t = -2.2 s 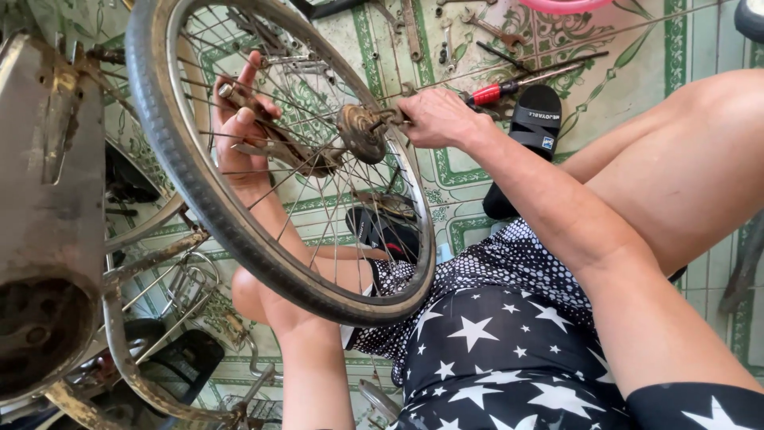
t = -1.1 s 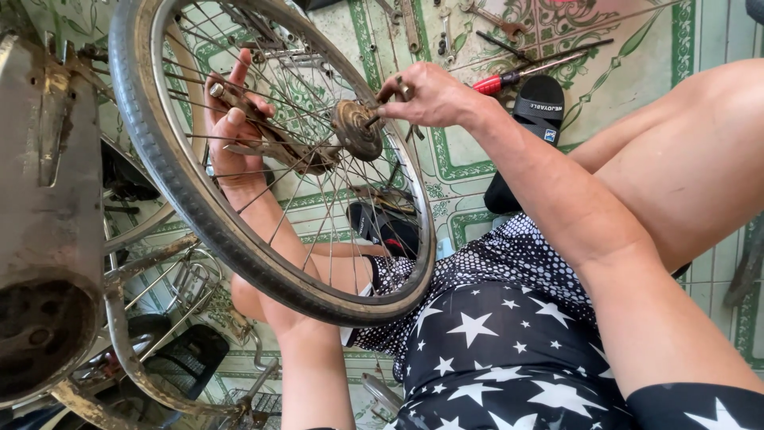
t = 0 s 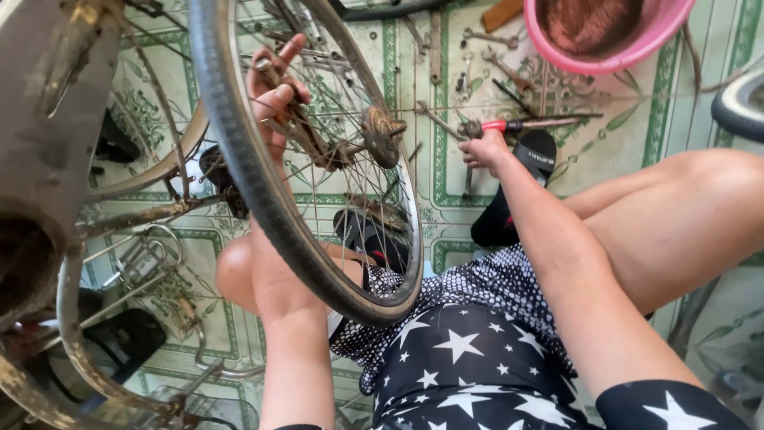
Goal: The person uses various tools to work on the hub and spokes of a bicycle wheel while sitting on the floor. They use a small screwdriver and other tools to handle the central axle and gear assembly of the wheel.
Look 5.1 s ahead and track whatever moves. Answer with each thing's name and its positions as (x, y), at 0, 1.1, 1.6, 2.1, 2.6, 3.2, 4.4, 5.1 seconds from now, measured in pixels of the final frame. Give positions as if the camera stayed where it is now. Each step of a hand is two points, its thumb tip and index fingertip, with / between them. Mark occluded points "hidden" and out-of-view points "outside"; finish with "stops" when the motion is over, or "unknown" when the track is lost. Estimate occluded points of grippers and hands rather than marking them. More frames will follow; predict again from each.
bicycle wheel: (320, 141) (309, 162) (305, 151) (311, 139) (311, 141) (314, 134) (320, 139) (321, 140)
round rusty brake cover: (380, 136) (365, 143) (462, 85) (487, 71) (495, 74) (482, 77) stops
locking pliers with orange-tipped handle: (298, 119) hidden (276, 121) (288, 108) (289, 116) (289, 106) (292, 113) (281, 142)
left hand: (288, 92)/(274, 56) (270, 95)/(242, 39) (269, 91)/(246, 56) (279, 86)/(262, 43) (274, 71)/(264, 54) (269, 68)/(248, 26) (242, 111)/(240, 49) (291, 65)/(277, 42)
right hand: (459, 143)/(465, 141) (384, 175)/(357, 92) (481, 62)/(466, 65) (498, 64)/(499, 56) (501, 75)/(505, 65) (413, 91)/(408, 94) (400, 112)/(397, 114) (395, 112)/(391, 113)

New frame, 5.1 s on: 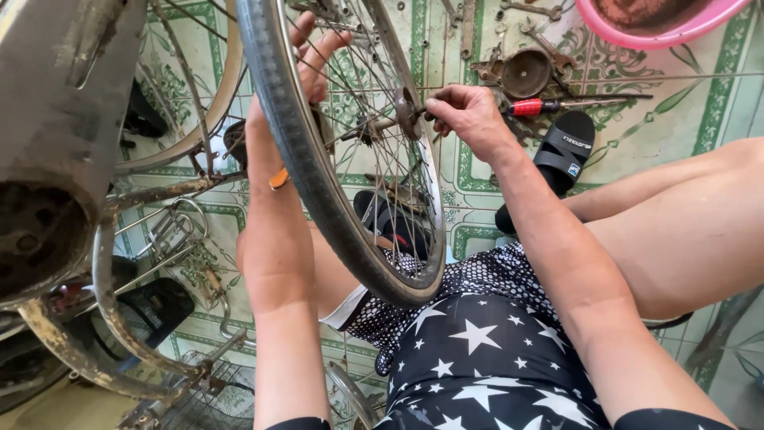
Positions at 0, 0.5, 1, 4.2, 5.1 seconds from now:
bicycle wheel: (352, 125) (342, 123) (344, 118) hidden (367, 86)
locking pliers with orange-tipped handle: (313, 125) (313, 124) (323, 123) (312, 210) (340, 174)
left hand: (329, 46)/(316, 21) (336, 55)/(321, 22) (341, 45)/(330, 13) (292, 211)/(283, 211) (313, 147)/(307, 147)

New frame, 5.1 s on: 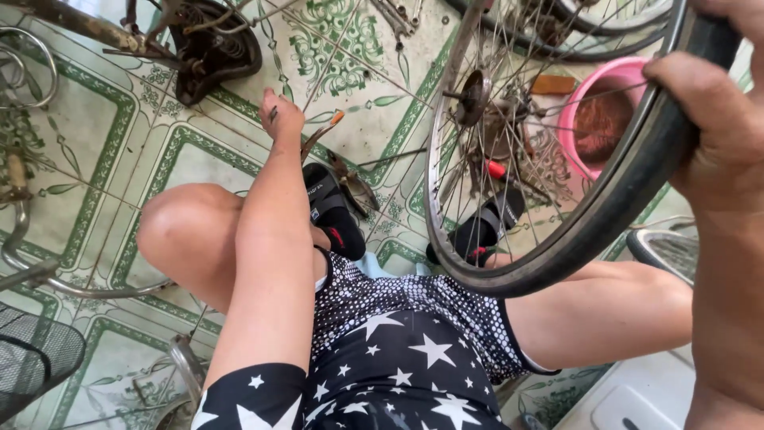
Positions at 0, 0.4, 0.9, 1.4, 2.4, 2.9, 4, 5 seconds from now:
bicycle wheel: (561, 107) (565, 109) (587, 126) (625, 132) (614, 144) (582, 108) (564, 99) (568, 104)
dark locking pliers with yellowish handle: (355, 185) (355, 185) (355, 185) (355, 185) (355, 185) (364, 194) (459, 115) (467, 113)
left hand: (286, 98)/(277, 93) (284, 92)/(269, 88) (340, 134)/(316, 118) (381, 187)/(352, 177) (381, 201)/(355, 184) (377, 196)/(357, 193) (453, 139)/(442, 119) (476, 139)/(449, 106)
right hand: (631, 100)/(658, 69) (618, 96)/(641, 66) (656, 105)/(653, 92) (653, 71)/(666, 51) (649, 55)/(660, 41) (668, 77)/(685, 50) (656, 72)/(676, 48) (643, 82)/(660, 63)

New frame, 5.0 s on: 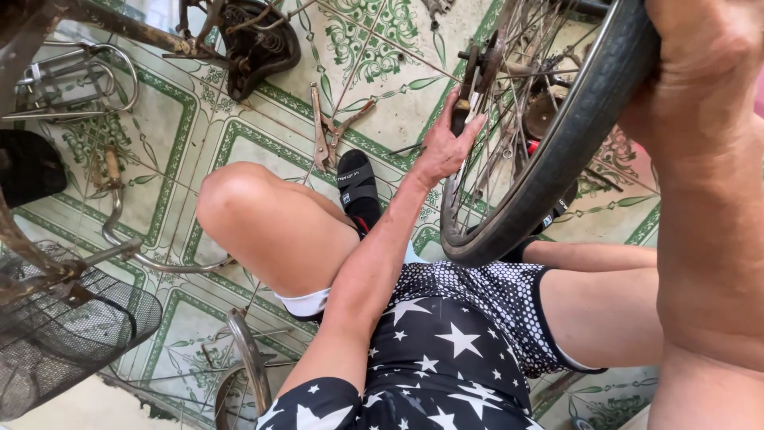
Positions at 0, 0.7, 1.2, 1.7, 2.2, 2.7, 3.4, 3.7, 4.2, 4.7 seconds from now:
bicycle wheel: (543, 78) (548, 75) (551, 88) (471, 67) (438, 43) (439, 37) (431, 28) (431, 38) (432, 39) (431, 29)
dark locking pliers with yellowish handle: (464, 93) (470, 91) (476, 100) (448, 104) (420, 109) (410, 111) (409, 103) stops
short dark open-end wrench: hidden hidden hidden (527, 172) (527, 172) (527, 172) (527, 172) (527, 172) (511, 164) (511, 172)
long steel combination wrench: (485, 172) (485, 172) (485, 172) (485, 172) (485, 172) (478, 169) (465, 194) stops
left hand: (480, 121)/(456, 88) (497, 137)/(456, 88) (489, 153)/(460, 96) (459, 134)/(451, 95) (458, 136)/(446, 102) (453, 138)/(438, 98) (451, 134)/(433, 93) (454, 137)/(440, 100) stops
right hand: (618, 52)/(635, 30) (599, 59)/(617, 40) (595, 64)/(615, 44) unknown

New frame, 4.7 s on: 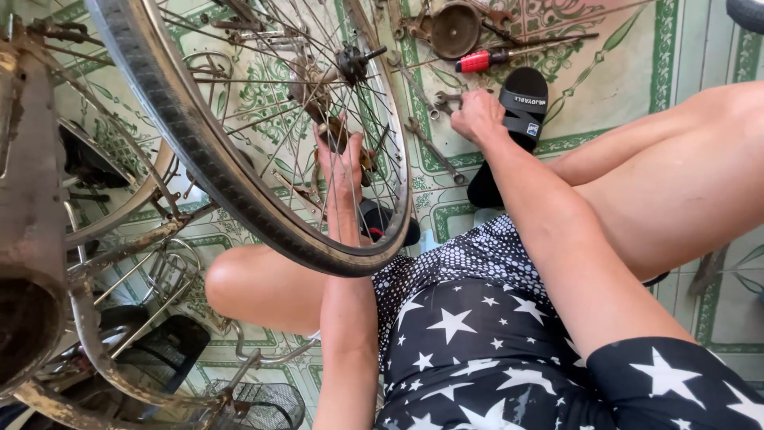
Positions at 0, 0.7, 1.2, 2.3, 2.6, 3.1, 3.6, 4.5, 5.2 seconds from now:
bicycle wheel: (269, 84) (265, 82) (269, 85) (274, 85) (276, 88) (299, 82) (311, 83) (291, 88) (288, 85)
short dark open-end wrench: (454, 103) (433, 90) (379, 40) (378, 58) (385, 72) (396, 73) (405, 49) (399, 68) (393, 56)
right hand: (459, 118)/(466, 108) (436, 109)/(435, 103) (386, 43)/(372, 32) (378, 63)/(364, 50) (380, 88)/(367, 70) (396, 79)/(395, 67) (414, 55)/(405, 52) (399, 79)/(395, 62) (383, 68)/(378, 51)

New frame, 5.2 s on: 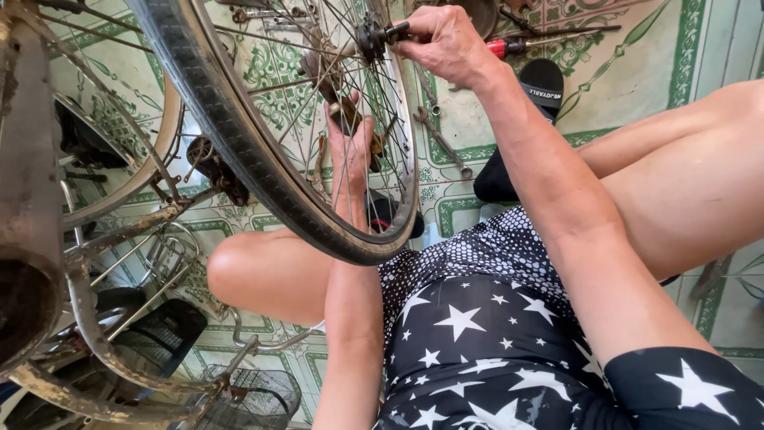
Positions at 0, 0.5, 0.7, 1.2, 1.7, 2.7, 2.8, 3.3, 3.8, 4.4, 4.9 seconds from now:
bicycle wheel: (292, 66) (293, 64) (297, 66) (291, 76) (295, 72) (270, 73) (271, 66) (283, 66) (253, 63) (240, 61) (249, 60)
dark locking pliers with yellowish handle: (340, 105) (340, 102) (341, 104) (340, 107) (342, 108) (332, 108) (332, 101) (339, 100) (325, 104) (324, 108) (328, 111)
short dark open-end wrench: (406, 37) (424, 32) (447, 86) (451, 112) (451, 112) (451, 112) (451, 112) (451, 101) (441, 109) (412, 48) (404, 44)
short dark open-end wrench: hidden (467, 84) (464, 84) (459, 85) (440, 68) (460, 83) (470, 63) (471, 72) (471, 72) hidden hidden
right hand: (394, 50)/(389, 32) (425, 54)/(427, 44) (445, 93)/(448, 88) (474, 95)/(476, 78) (437, 78)/(434, 74) (466, 92)/(465, 84) (468, 77)/(472, 68) (455, 119)/(466, 107) (452, 118)/(454, 112) (401, 64)/(397, 47) (396, 60)/(388, 44)

